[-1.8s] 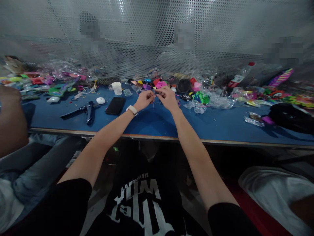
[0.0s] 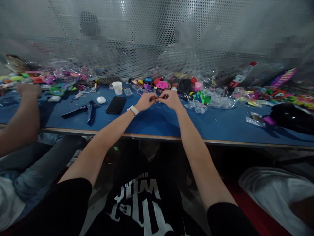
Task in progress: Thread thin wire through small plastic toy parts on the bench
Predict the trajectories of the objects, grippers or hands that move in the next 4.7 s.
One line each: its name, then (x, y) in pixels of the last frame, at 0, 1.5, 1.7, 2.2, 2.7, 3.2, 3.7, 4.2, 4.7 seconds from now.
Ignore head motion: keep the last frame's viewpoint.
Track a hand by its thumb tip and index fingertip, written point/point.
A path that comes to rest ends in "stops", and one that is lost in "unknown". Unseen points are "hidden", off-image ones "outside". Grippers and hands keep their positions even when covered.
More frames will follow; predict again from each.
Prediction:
right hand: (153, 99)/(159, 100) (153, 95)/(155, 97) (153, 96)/(155, 96) (152, 95)/(154, 94) (153, 94)/(155, 95) (153, 95)/(157, 95) (153, 97)/(158, 96) (154, 99)/(156, 98) (153, 94)/(159, 99)

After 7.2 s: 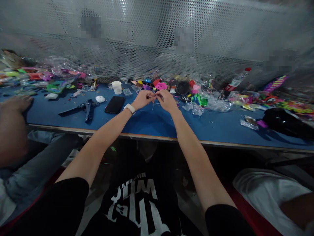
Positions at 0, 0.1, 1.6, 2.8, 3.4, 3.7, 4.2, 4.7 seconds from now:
left hand: (157, 98)/(153, 99) (157, 98)/(155, 99) (156, 95)/(153, 98) (156, 93)/(152, 94) (156, 91)/(153, 92) (155, 92)/(153, 94) (156, 92)/(152, 95) (157, 90)/(153, 90)
right hand: (155, 96)/(153, 96) (154, 95)/(153, 95) (157, 90)/(159, 93) (153, 94)/(157, 95) (153, 96)/(157, 96) stops

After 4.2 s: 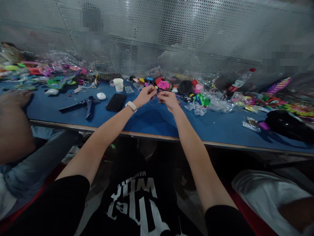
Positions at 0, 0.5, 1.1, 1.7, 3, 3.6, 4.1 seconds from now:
left hand: (158, 91)/(154, 93) (159, 89)/(156, 88) (158, 93)/(158, 93) (158, 90)/(161, 88) (158, 92)/(160, 93) (158, 98)/(157, 95) (159, 94)/(154, 96)
right hand: (154, 96)/(158, 96) (154, 97)/(157, 93) (153, 91)/(159, 91) (154, 90)/(160, 90) (156, 91)/(160, 90) (155, 92)/(159, 90) (154, 95)/(159, 88)

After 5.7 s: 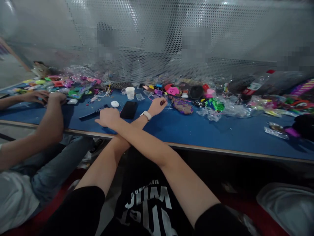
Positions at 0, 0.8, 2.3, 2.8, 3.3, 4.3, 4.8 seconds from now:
dark blue cutting pliers: (96, 114) (179, 71) (173, 93) (176, 95) (172, 94) (170, 99) (170, 98)
thin wire with small plastic part: (167, 104) hidden (167, 100) (169, 100) (161, 96) stops
right hand: (84, 121)/(99, 118) (164, 93)/(166, 90) (173, 98)/(172, 96) (166, 98)/(168, 95) (169, 99)/(171, 97) (167, 103)/(168, 102) (167, 101)/(170, 107)

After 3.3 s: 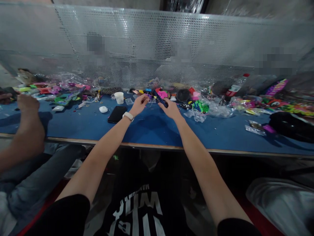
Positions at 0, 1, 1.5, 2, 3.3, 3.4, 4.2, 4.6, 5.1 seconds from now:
dark blue cutting pliers: (159, 98) (157, 102) (157, 102) (156, 101) (155, 101) (156, 102) (118, 110) (83, 133) (82, 126)
right hand: (156, 103)/(159, 101) (154, 106)/(157, 106) (154, 105)/(159, 109) (154, 103)/(160, 110) (155, 104)/(159, 104) (155, 104)/(159, 103) (119, 113)/(125, 110) (87, 133)/(89, 126) (87, 121)/(82, 125)

